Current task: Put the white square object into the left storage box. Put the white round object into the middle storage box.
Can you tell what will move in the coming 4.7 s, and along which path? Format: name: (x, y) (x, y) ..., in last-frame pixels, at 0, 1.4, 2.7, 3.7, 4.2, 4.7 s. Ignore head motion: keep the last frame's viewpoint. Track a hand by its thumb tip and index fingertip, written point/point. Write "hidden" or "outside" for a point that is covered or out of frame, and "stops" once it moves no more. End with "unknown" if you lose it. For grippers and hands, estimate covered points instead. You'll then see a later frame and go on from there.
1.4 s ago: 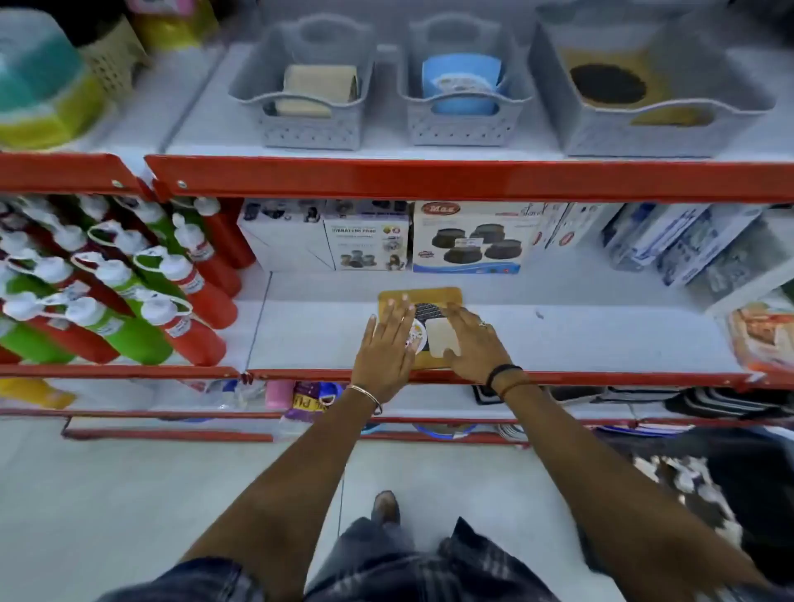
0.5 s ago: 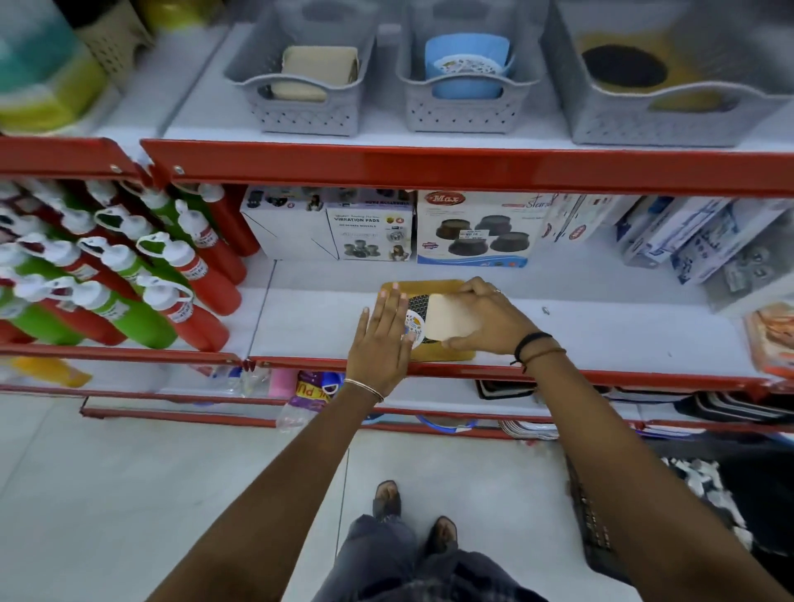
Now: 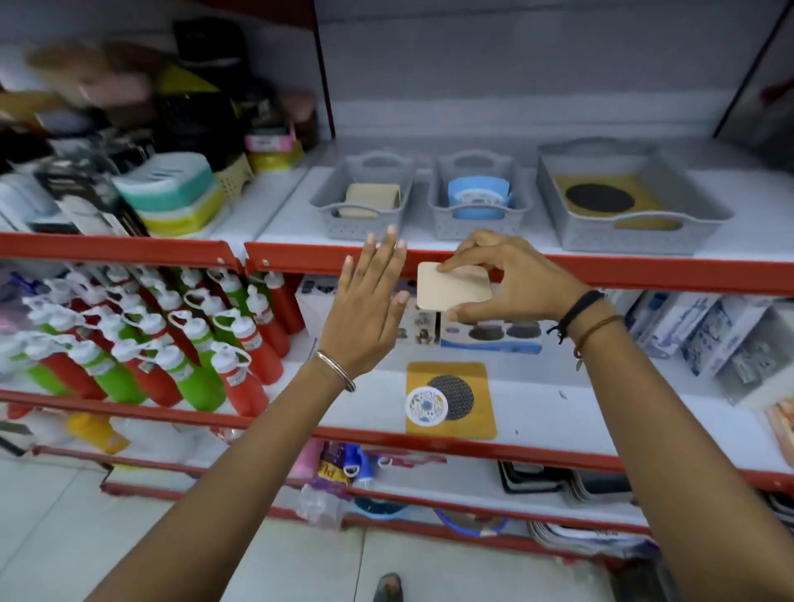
white square coaster: (452, 287) (383, 200) (370, 200) stops
white round patterned coaster: (426, 406) (426, 406) (437, 396) (485, 171) (485, 195) (480, 198)
left hand: (403, 290)/(397, 239) (353, 183)/(365, 172) (409, 411)/(409, 380) (450, 164)/(449, 146) (460, 190)/(458, 211) (466, 202)/(477, 191)
right hand: (446, 317)/(439, 271) (383, 160)/(385, 151) (432, 419)/(438, 385) (475, 194)/(480, 168) (464, 201)/(474, 205) (505, 207)/(503, 200)

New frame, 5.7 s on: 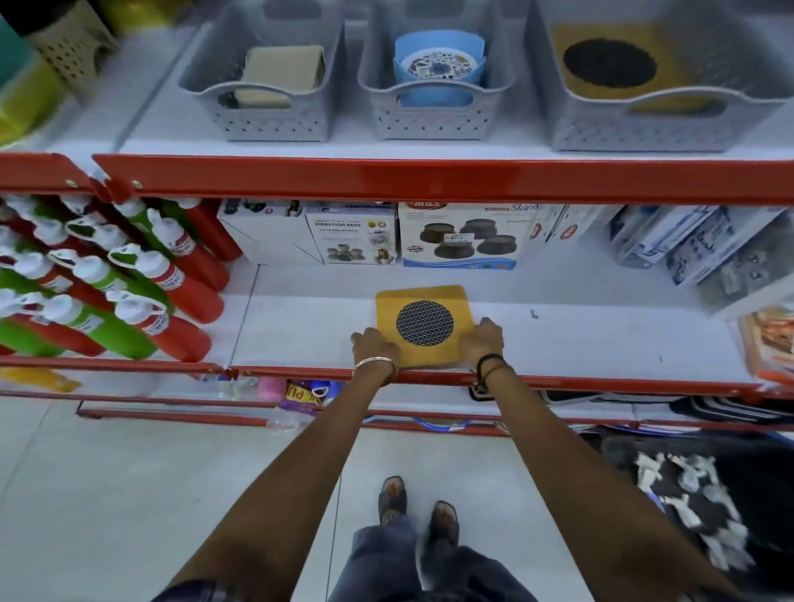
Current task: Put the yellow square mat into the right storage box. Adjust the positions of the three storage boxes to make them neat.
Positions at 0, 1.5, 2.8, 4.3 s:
yellow square mat with black circle: (426, 325) (663, 38) (622, 58) (622, 58)
left hand: (389, 346)/(375, 341) outside/(606, 21) (556, 24)/(571, 2) (409, 57)/outside
right hand: (469, 339)/(469, 335) outside/(781, 40) (631, 11)/outside (447, 61)/(444, 15)

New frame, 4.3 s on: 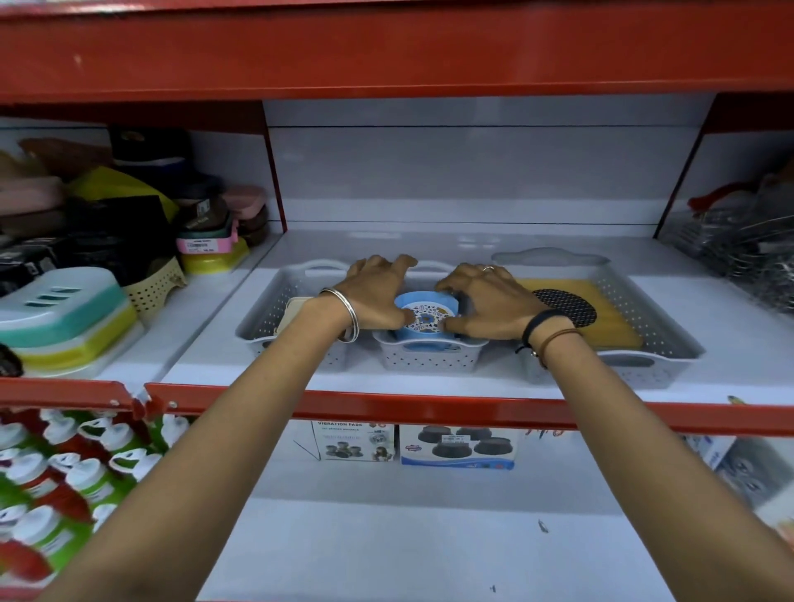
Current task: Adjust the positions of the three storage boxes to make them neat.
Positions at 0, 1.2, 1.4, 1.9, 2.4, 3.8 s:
white square coaster: (294, 313) (316, 317) (314, 317) (307, 321) (303, 333) (303, 333)
small gray perforated basket: (293, 317) (293, 317) (293, 317) (293, 317) (301, 320) (299, 352)
small gray perforated basket: (428, 325) (428, 325) (428, 325) (428, 325) (425, 317) (442, 338)
left hand: (410, 313)/(413, 260) (295, 338)/(313, 283) (294, 338)/(313, 283) (279, 305)/(307, 317) (297, 332)/(304, 335) (451, 373)/(444, 355)
right hand: (439, 319)/(435, 288) (323, 338)/(322, 299) (320, 336)/(322, 306) (333, 313)/(314, 320) (396, 334)/(416, 357) (579, 351)/(579, 351)

